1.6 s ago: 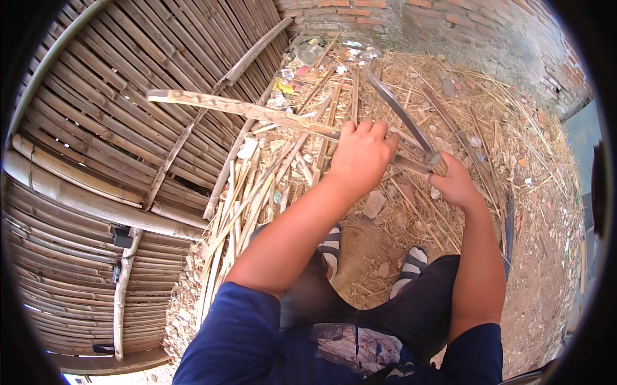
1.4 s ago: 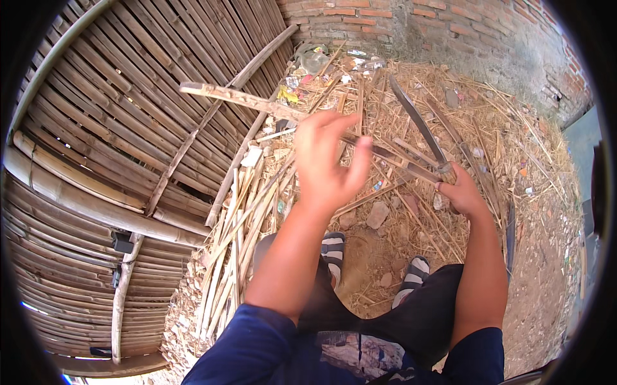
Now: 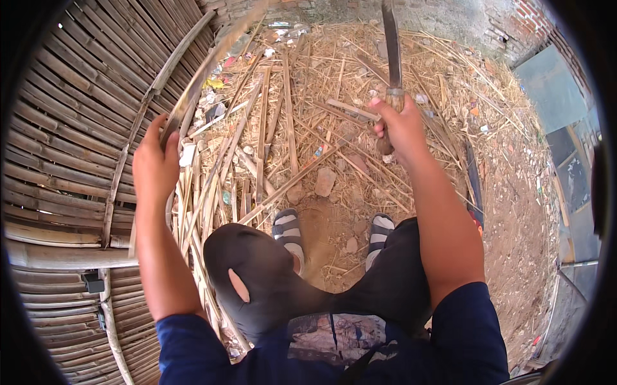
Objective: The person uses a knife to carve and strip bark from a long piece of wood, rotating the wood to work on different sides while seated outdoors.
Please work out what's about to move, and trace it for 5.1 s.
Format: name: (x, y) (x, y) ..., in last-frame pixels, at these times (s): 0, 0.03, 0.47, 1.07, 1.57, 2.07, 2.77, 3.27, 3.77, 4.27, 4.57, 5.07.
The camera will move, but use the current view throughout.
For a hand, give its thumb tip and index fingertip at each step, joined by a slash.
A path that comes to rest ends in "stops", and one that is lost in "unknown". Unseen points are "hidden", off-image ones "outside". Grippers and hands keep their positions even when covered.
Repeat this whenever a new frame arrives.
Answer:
long bamboo strip: (189, 96) (197, 101) (227, 186) (226, 187) (243, 150) (243, 165) (209, 172) (207, 172) (219, 176) (213, 174) (215, 175) (209, 173)
machete knife with wooden handle: (394, 65) (398, 67) (305, 104) (274, 121) (310, 104) (295, 123) (319, 124) (330, 162) (333, 150) (315, 171) (317, 207) (310, 180)
left hand: (183, 130)/(177, 119) (176, 139)/(169, 127) (205, 198)/(202, 194) (86, 219)/(44, 212) (102, 358)/(54, 309) (79, 179)/(119, 123) (108, 186)/(148, 146) (81, 203)/(111, 169) (102, 173)/(135, 158) (106, 174)/(129, 155) (110, 178)/(139, 151) (116, 162)/(129, 152)
right hand: (373, 102)/(381, 101) (377, 100)/(386, 99) (311, 155)/(313, 140) (298, 176)/(295, 153) (318, 153)/(321, 143) (307, 164)/(311, 154) (328, 160)/(341, 152) (327, 187)/(333, 185) (330, 177)/(338, 165) (316, 200)/(326, 194) (322, 228)/(332, 222) (315, 216)/(325, 211)

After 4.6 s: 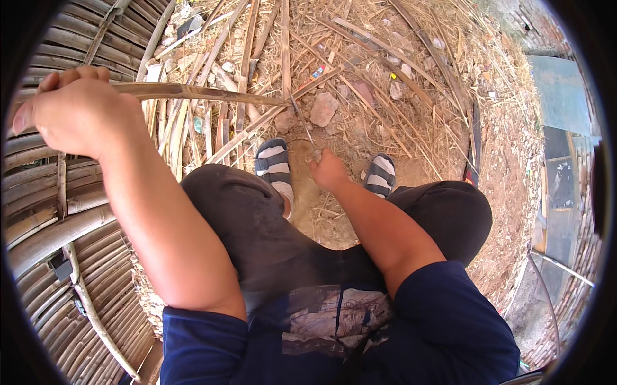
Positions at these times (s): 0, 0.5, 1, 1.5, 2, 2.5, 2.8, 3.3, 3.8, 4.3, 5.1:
long bamboo strip: (181, 90) (172, 89) (177, 92) (173, 94) (178, 92) (180, 87) (182, 86) (180, 91) (175, 95) (181, 90) (166, 72)
machete knife with wooden handle: (308, 135) (305, 101) (315, 107) (313, 132) (278, 122) (246, 94) (289, 116) (292, 125) (283, 126) (287, 123) (335, 4)
left hand: (25, 137)/(65, 77) (34, 107)/(55, 83) (28, 137)/(66, 78) (30, 142)/(65, 82) (29, 134)/(68, 80) (27, 134)/(67, 76) (26, 131)/(67, 72) (27, 132)/(67, 74) (28, 139)/(65, 81) (23, 137)/(62, 78) (19, 206)/(22, 158)
right hand: (313, 160)/(325, 154) (309, 146)/(320, 141) (314, 141)/(322, 136) (316, 161)/(323, 158) (289, 151)/(298, 138) (270, 144)/(277, 126) (299, 151)/(307, 142) (299, 157)/(306, 147) (293, 159)/(301, 149) (296, 159)/(305, 148) (334, 75)/(344, 52)

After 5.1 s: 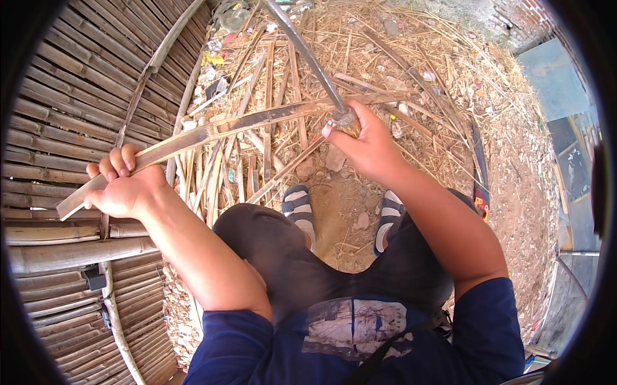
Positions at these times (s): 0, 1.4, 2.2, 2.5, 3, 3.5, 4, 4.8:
long bamboo strip: (214, 130) (311, 81) (308, 107) (314, 99) (311, 102) (304, 103) (290, 119) (287, 125)
machete knife with wooden handle: (321, 77) (340, 85) (347, 100) (332, 113) (332, 124) (352, 100) (339, 105) (309, 138)
left hand: (83, 202)/(95, 167) (280, 120)/(255, 129) (259, 157)/(245, 161) (255, 160)/(244, 163) (254, 156)/(245, 160) (240, 162)/(229, 167) (216, 205)/(209, 212) (204, 222)/(199, 228)
right hand: (328, 129)/(333, 111) (384, 126)/(389, 110) (402, 125)/(403, 113) (385, 128)/(385, 112) (387, 135)/(384, 119) (404, 118)/(403, 106) (394, 126)/(392, 113) (373, 150)/(372, 137)

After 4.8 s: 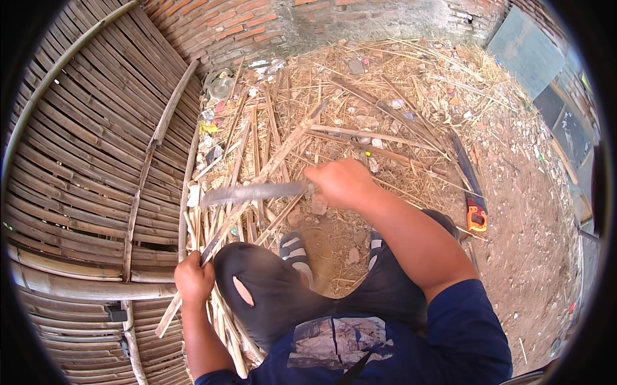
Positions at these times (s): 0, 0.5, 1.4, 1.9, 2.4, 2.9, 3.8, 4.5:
long bamboo strip: (258, 182) (250, 190) (253, 192) (251, 192) (244, 187) (256, 189) stops
machete knife with wooden handle: (270, 191) (299, 144) (277, 165) (306, 134) (303, 137) (303, 144) (285, 170) (316, 142)
left hand: (202, 262)/(198, 266) (198, 268)/(194, 272) (196, 273)/(193, 275) (193, 276)/(189, 279) (187, 278)/(184, 281) (193, 275)/(189, 278) (191, 281)/(188, 284) (188, 286)/(185, 287)
right hand: (325, 190)/(322, 179) (341, 164)/(335, 155) (322, 185)/(316, 173) (338, 162)/(337, 151) (337, 166)/(333, 155) (335, 169)/(333, 156) (329, 183)/(325, 171) (339, 169)/(341, 154)

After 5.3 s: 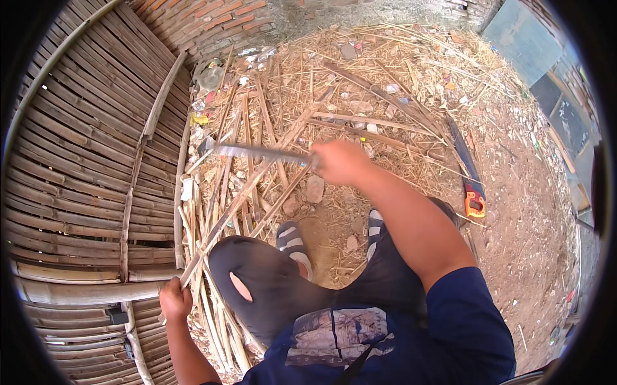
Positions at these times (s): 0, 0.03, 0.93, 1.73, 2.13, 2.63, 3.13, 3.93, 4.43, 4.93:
long bamboo strip: (254, 178) (255, 178) (226, 186) (243, 188) (244, 179) (250, 170) (261, 166) (259, 185) (258, 188) (251, 177)
machete knife with wooden handle: (278, 155) (271, 167) (273, 157) (281, 145) (302, 99) (277, 148) (270, 174) (313, 109) (306, 109) (289, 127)
left hand: (182, 288)/(179, 290) (182, 288)/(179, 290) (172, 308)/(170, 312) (174, 309)/(173, 314) (176, 304)/(176, 309) (181, 288)/(181, 295) (185, 290)/(184, 294) (179, 295)/(179, 302) (179, 297)/(180, 302) (184, 296)/(185, 298)
right hand: (322, 168)/(319, 157) (317, 174)/(313, 164) (323, 167)/(317, 154) (330, 152)/(322, 141) (331, 136)/(334, 126) (324, 161)/(319, 151) (324, 168)/(318, 158) (347, 135)/(350, 126) (339, 141)/(342, 134) (324, 150)/(329, 132)

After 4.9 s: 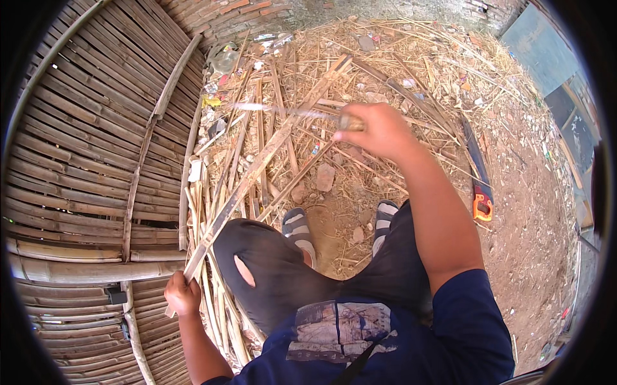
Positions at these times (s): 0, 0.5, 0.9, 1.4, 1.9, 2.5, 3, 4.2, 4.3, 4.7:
long bamboo strip: (260, 162) (257, 139) (264, 132) (265, 131) (272, 131) (266, 123) (269, 125) (267, 120) (266, 117) (272, 133)
machete knife with wooden handle: (304, 113) (319, 90) (330, 81) (316, 98) (362, 70) (324, 88) (331, 85) (314, 91) (283, 126) (320, 76)
left hand: (185, 279)/(186, 281) (193, 268)/(191, 273) (195, 262)/(193, 266) (204, 251)/(201, 253) (199, 247)/(197, 251) (199, 238)/(197, 241) (198, 238)/(197, 241) (218, 215)/(209, 230) (219, 213)/(210, 228) (210, 221)/(205, 227)
right hand: (338, 138)/(344, 120) (333, 133)/(341, 128) (338, 132)/(346, 124) (329, 140)/(337, 131) (347, 114)/(355, 109) (337, 137)/(341, 126) (334, 130)/(343, 121) (343, 126)/(347, 114) (329, 141)/(330, 128) (336, 121)/(345, 112)

